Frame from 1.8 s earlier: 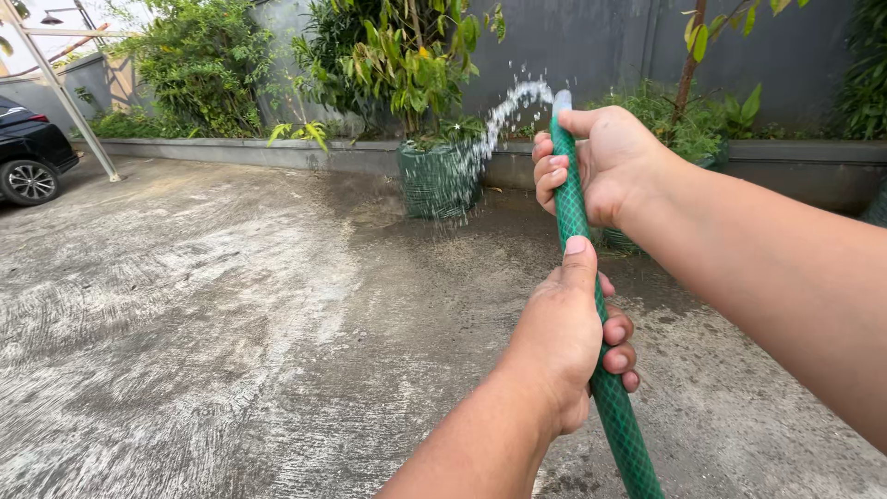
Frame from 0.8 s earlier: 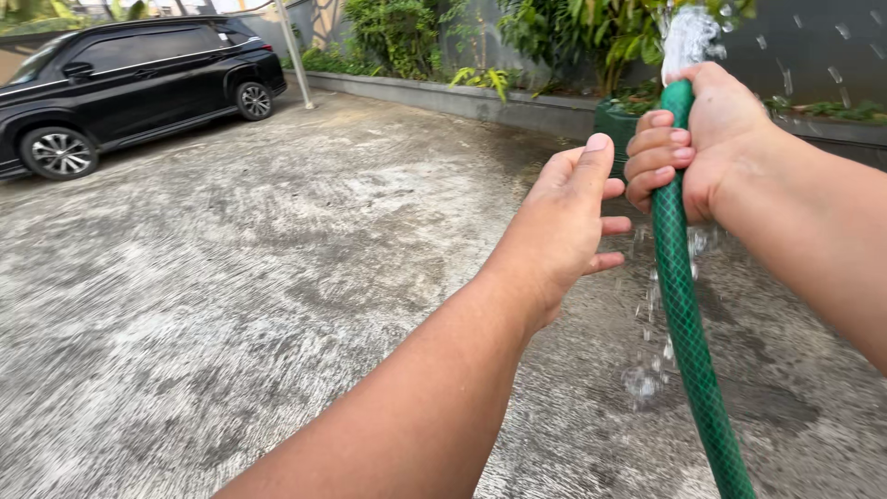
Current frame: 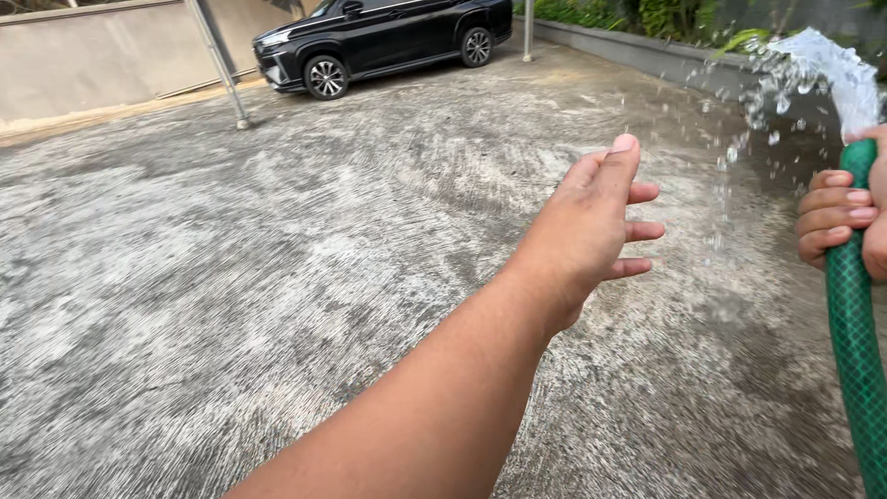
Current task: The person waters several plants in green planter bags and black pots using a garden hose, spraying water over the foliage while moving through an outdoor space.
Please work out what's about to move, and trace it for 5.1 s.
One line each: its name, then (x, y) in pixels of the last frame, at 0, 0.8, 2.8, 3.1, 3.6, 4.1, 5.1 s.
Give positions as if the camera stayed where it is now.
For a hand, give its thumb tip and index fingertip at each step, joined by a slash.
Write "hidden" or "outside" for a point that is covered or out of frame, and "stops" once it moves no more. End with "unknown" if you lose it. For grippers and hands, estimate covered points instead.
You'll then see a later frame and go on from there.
green garden hose: (851, 319) (838, 282) outside outside (821, 145) (768, 219) (791, 343)
left hand: (631, 142)/(641, 163) (547, 106)/(568, 124) outside/(726, 15) outside outside/(811, 29) (799, 115)/(860, 114) (874, 244)/outside
right hand: (839, 161)/(834, 181) (854, 111)/(858, 124) outside outside outside outside outside

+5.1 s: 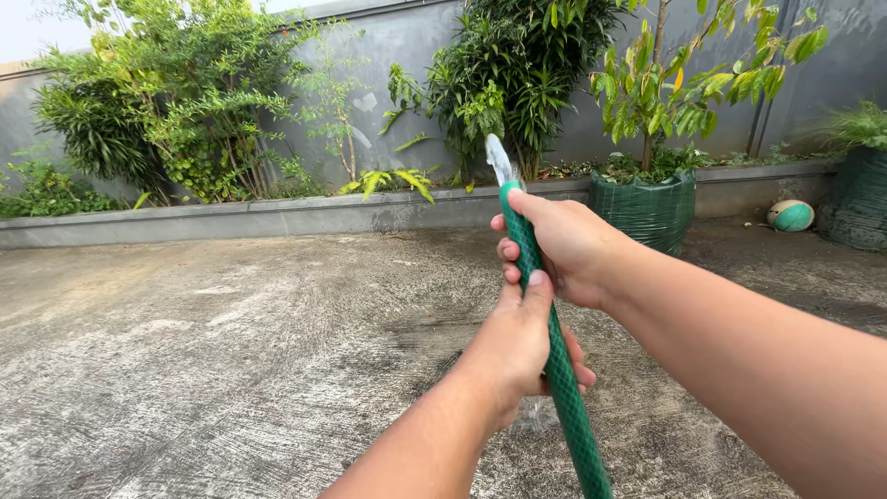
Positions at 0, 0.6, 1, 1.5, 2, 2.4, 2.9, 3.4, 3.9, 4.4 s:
green garden hose: (557, 353) (575, 379) (523, 444) (513, 407) (579, 398) (604, 418) (666, 463) (724, 489) (641, 446) (528, 422)
left hand: (536, 272)/(543, 275) (477, 224)/(474, 234) (399, 273)/(420, 276) (314, 232)/(346, 235) (348, 216)/(376, 218) (387, 229)/(414, 234) (430, 235)/(457, 238) (468, 208)/(492, 220) (397, 221)/(429, 224) (265, 250)/(307, 249)
right hand: (512, 194)/(498, 226) (552, 149)/(543, 218) (490, 252)/(489, 306) (474, 271)/(475, 310) (554, 275)/(548, 302) (594, 277)/(584, 306) (667, 314)/(651, 343) (703, 319)/(692, 355) (598, 275)/(595, 313) (488, 286)/(484, 316)

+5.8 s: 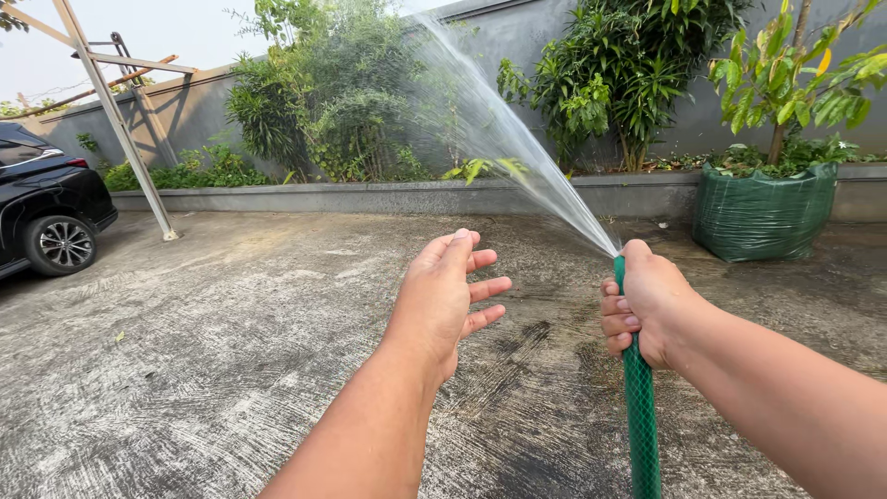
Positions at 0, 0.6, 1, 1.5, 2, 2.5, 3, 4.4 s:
green garden hose: (638, 380) (611, 373) (590, 368) (578, 373) (569, 375) (577, 378) (596, 380) (700, 371)
left hand: (466, 236)/(478, 237) (443, 236)/(457, 236) (425, 242)/(442, 243) (414, 253)/(431, 252) (402, 264)/(420, 264) (404, 262)/(420, 267) (427, 263)/(441, 262) (536, 254)/(538, 253)
right hand: (621, 260)/(618, 285) (590, 259)/(587, 282) (567, 259)/(564, 280) (551, 266)/(548, 290) (546, 265)/(543, 288) (558, 265)/(555, 289) (579, 260)/(574, 286) (668, 249)/(670, 273)

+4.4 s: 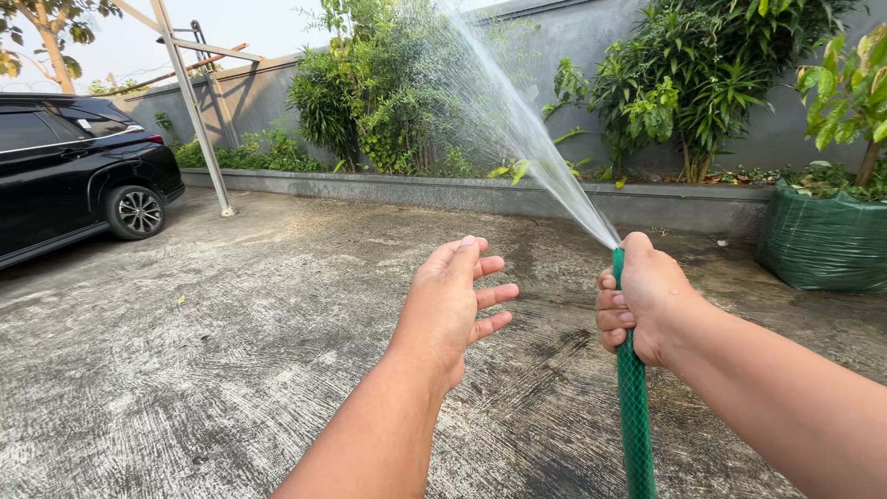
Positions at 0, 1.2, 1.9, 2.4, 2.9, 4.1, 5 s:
green garden hose: (631, 377) (671, 384) (597, 380) (636, 404) (785, 481) outside outside
left hand: (472, 243)/(487, 244) (508, 217)/(527, 223) (444, 225)/(464, 234) (470, 235)/(492, 240) (563, 249)/(586, 256) (686, 218)/(712, 227) (840, 192)/(858, 211)
right hand: (621, 255)/(616, 279) (690, 270)/(669, 288) (611, 265)/(593, 289) (662, 284)/(635, 310) (838, 343)/(798, 364) outside outside

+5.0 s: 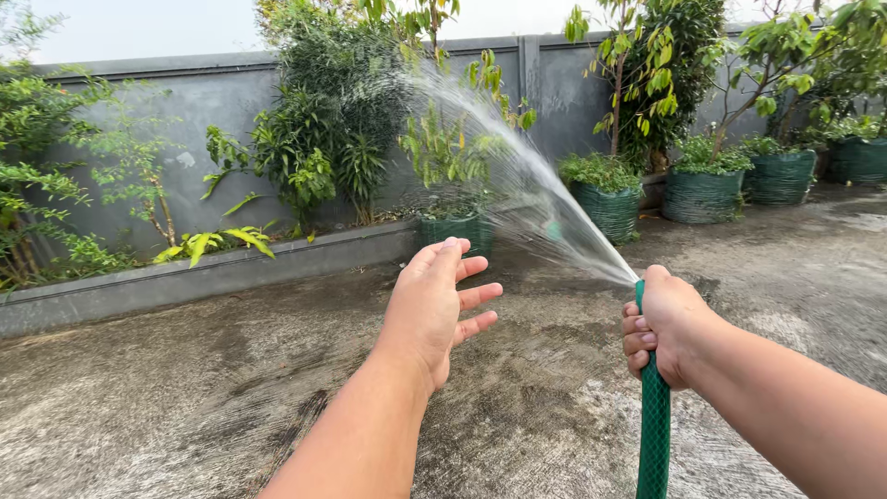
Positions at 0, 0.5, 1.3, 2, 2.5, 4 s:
green garden hose: (656, 392) (705, 405) (586, 365) (499, 364) (448, 378) (207, 483)
left hand: (454, 238)/(467, 243) (505, 242)/(515, 249) (387, 243)/(402, 249) (268, 272)/(293, 269) (191, 283)/(225, 281) outside
right hand: (647, 283)/(638, 307) (690, 293)/(683, 317) (579, 258)/(573, 279) (480, 266)/(476, 289) (424, 283)/(420, 304) (160, 370)/(153, 400)

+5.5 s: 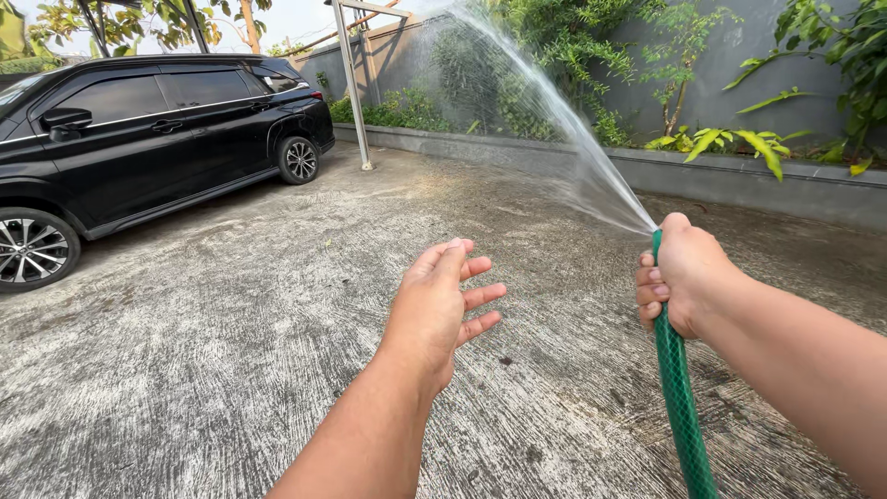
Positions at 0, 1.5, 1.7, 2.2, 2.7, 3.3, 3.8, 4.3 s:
green garden hose: (674, 369) (685, 351) (668, 340) (638, 322) (619, 316) (636, 316) (626, 311) (630, 310)
left hand: (457, 239)/(470, 243) (478, 200)/(489, 209) (467, 198)/(479, 205) (432, 190)/(445, 196) (410, 197)/(425, 205) (425, 194)/(439, 202) (414, 190)/(429, 199) (422, 182)/(434, 189)
right hand: (661, 234)/(654, 257) (662, 239)/(654, 265) (641, 232)/(636, 259) (612, 217)/(607, 242) (601, 212)/(592, 234) (624, 204)/(614, 227) (608, 206)/(602, 227) (611, 207)/(605, 228)

